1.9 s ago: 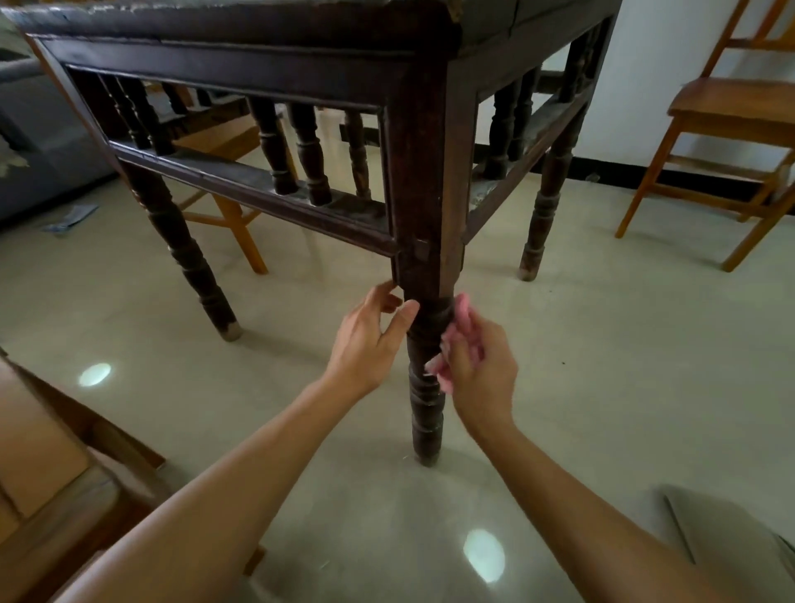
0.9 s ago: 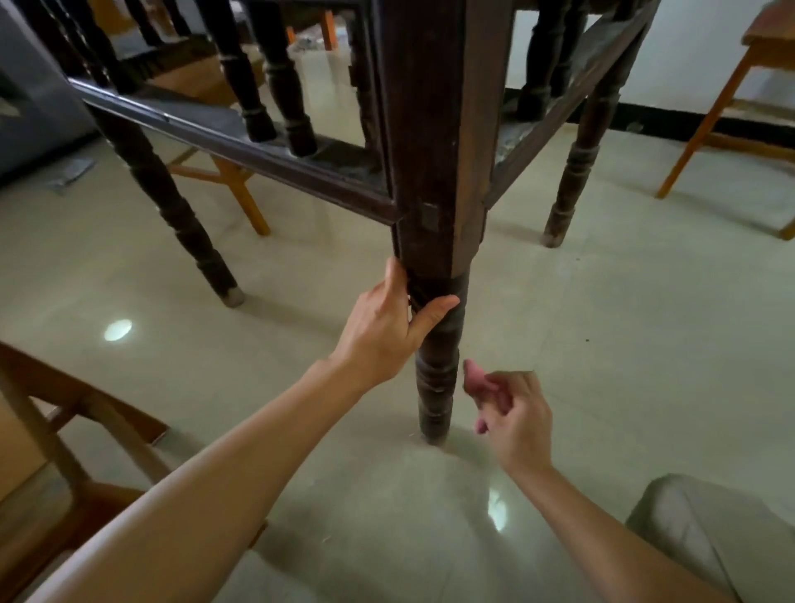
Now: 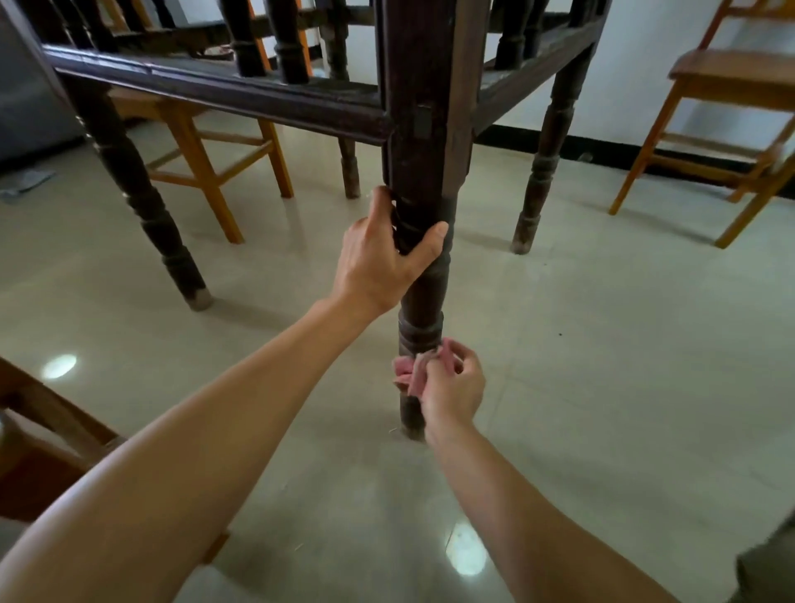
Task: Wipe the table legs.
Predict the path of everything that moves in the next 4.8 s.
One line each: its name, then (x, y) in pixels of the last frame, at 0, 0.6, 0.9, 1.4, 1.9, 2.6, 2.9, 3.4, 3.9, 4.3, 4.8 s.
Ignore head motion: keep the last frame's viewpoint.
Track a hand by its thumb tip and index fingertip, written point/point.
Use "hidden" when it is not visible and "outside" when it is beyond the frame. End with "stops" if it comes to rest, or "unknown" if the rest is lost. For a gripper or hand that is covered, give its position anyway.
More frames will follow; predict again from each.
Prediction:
pink cloth: (422, 369) (374, 432) (400, 402) (382, 445) (453, 428) (446, 428) (425, 426) (455, 423) (438, 442) (516, 325) outside
left hand: (443, 221)/(406, 198) (442, 221)/(407, 186) (442, 219)/(407, 184) (440, 218)/(406, 185) (439, 218)/(405, 187) (442, 293)/(409, 240) (441, 294)/(408, 241) (441, 293)/(412, 243) (441, 294)/(408, 251) (426, 268)/(399, 248) outside
right hand: (435, 354)/(443, 344) (382, 418)/(375, 407) (407, 413)/(399, 410) (392, 429)/(383, 423) (454, 415)/(448, 419) (449, 415)/(445, 419) (437, 418)/(435, 414) (462, 403)/(450, 417) (432, 422)/(444, 429) (507, 298)/(512, 325) outside

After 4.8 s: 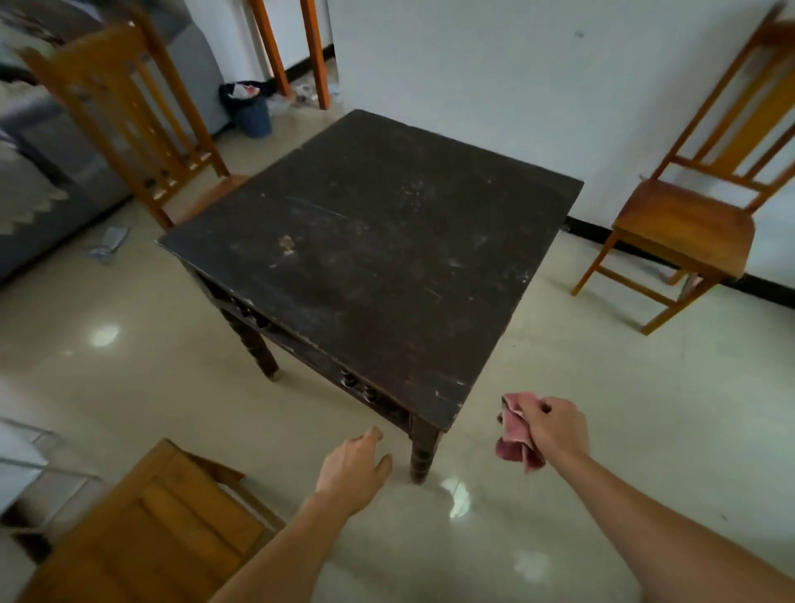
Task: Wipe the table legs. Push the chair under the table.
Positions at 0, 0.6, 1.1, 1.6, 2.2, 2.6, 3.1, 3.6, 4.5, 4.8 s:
pink cloth: (518, 431) (421, 330) (421, 338) (422, 325) stops
wooden chair with white string: (143, 535) (143, 535) (143, 535) (143, 535) outside outside outside outside (157, 461) (171, 417)
left hand: (393, 447)/(383, 428) (335, 389)/(326, 379) (290, 376)/(276, 370) outside outside outside outside outside (45, 375)/(45, 363) (88, 330)/(86, 322)
right hand: (523, 395)/(526, 423) (409, 303)/(423, 307) (361, 296)/(373, 281) (51, 518)/(76, 470) outside outside outside outside (66, 566)/(123, 487) (115, 492)/(145, 450)

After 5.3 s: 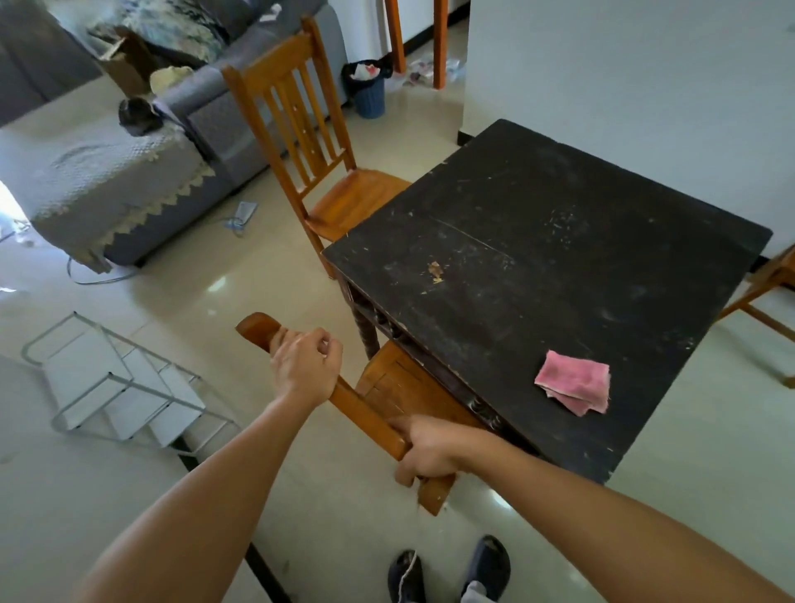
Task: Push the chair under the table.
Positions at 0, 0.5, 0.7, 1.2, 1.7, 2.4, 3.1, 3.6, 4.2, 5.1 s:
wooden chair with white string: (379, 410) (372, 398) (365, 410) (368, 411) (421, 425) stops
wooden slat-back chair: (770, 298) (770, 298) (770, 298) (770, 298) (770, 298) (770, 298) (770, 298) outside outside outside
left hand: (333, 333)/(334, 346) (340, 315)/(333, 346) (325, 325)/(319, 359) (360, 335)/(353, 348) (692, 336)/(675, 338) outside outside outside outside outside
right hand: (396, 478)/(382, 432) (384, 460)/(377, 420) (367, 481)/(363, 431) (370, 472)/(387, 421) outside outside outside outside outside outside

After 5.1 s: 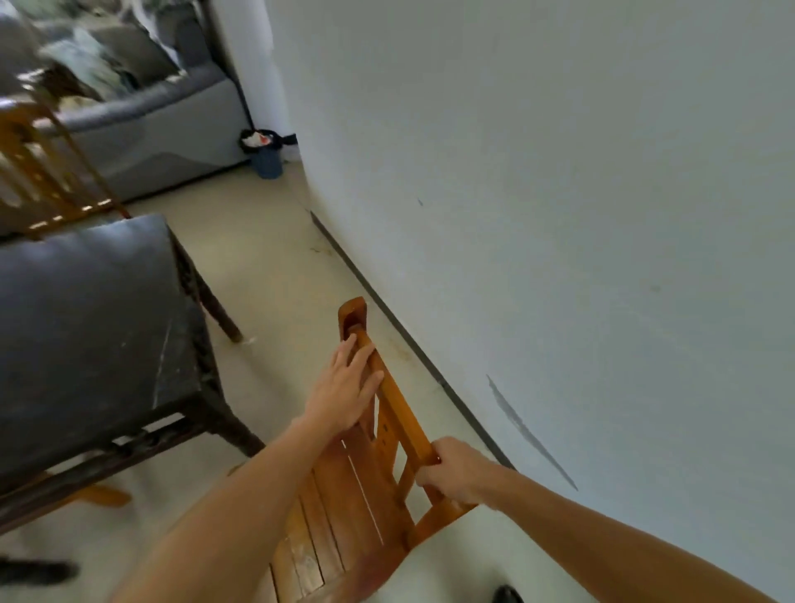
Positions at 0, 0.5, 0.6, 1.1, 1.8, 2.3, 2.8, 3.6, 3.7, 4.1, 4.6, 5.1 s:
wooden slat-back chair: (373, 479) (367, 472) (356, 471) (320, 515) outside outside outside (45, 602) outside outside outside outside
left hand: (383, 371)/(372, 343) (409, 413)/(383, 408) (439, 420)/(401, 410) (385, 555)/(370, 531) outside outside outside outside outside outside outside (125, 183)/(119, 189)
right hand: (410, 470)/(415, 468) (357, 312)/(358, 285) (340, 314)/(338, 291) (340, 371)/(334, 361) outside outside outside outside outside outside (119, 367)/(134, 350) (186, 179)/(186, 166)

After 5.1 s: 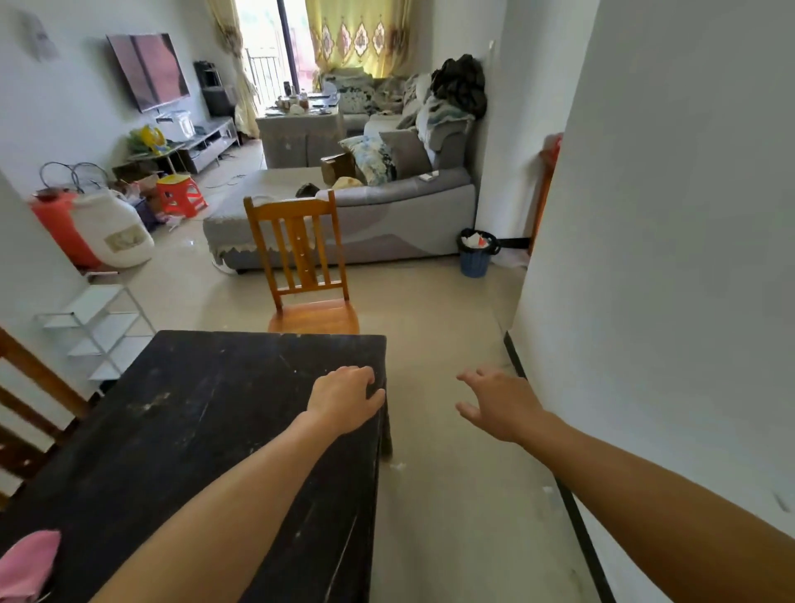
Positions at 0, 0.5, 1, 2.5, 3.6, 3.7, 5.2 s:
wooden slat-back chair: (307, 280) (307, 280) (307, 280) (303, 270) (305, 282) (306, 286) (314, 332)
left hand: (385, 386)/(374, 384) (438, 248)/(426, 248) (394, 194)/(382, 194) (287, 199)/(280, 210) (314, 203)/(325, 204) (317, 208)/(328, 210) (328, 242)/(342, 249)
right hand: (454, 399)/(455, 369) (475, 256)/(472, 245) (424, 198)/(420, 191) (266, 182)/(249, 183) (259, 210)/(256, 216) (262, 212)/(259, 218) (268, 246)/(262, 256)

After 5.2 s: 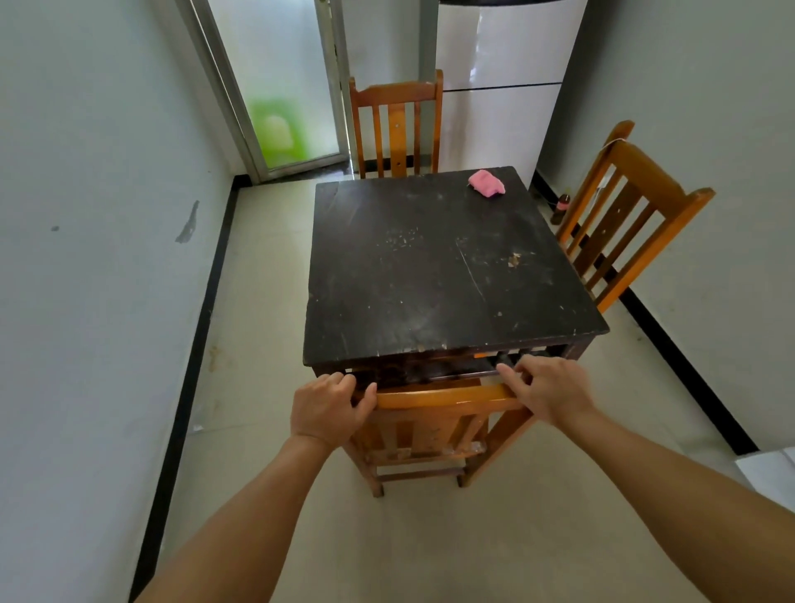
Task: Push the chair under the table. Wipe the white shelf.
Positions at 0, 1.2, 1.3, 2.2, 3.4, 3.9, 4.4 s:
pink cloth: (486, 184) (486, 184) (486, 184) (485, 182) (530, 283) (517, 289) (564, 287)
left hand: (375, 381)/(353, 403) (554, 242)/(536, 255) (542, 231)/(527, 244) (500, 246)/(476, 248) (523, 287)/(526, 288) (509, 293)/(498, 295) (534, 266)/(521, 264)
right hand: (500, 363)/(519, 383) (604, 254)/(599, 243) (592, 244)/(587, 234) (491, 197)/(481, 173) (539, 274)/(533, 269) (530, 300)/(515, 278) (584, 295)/(569, 281)

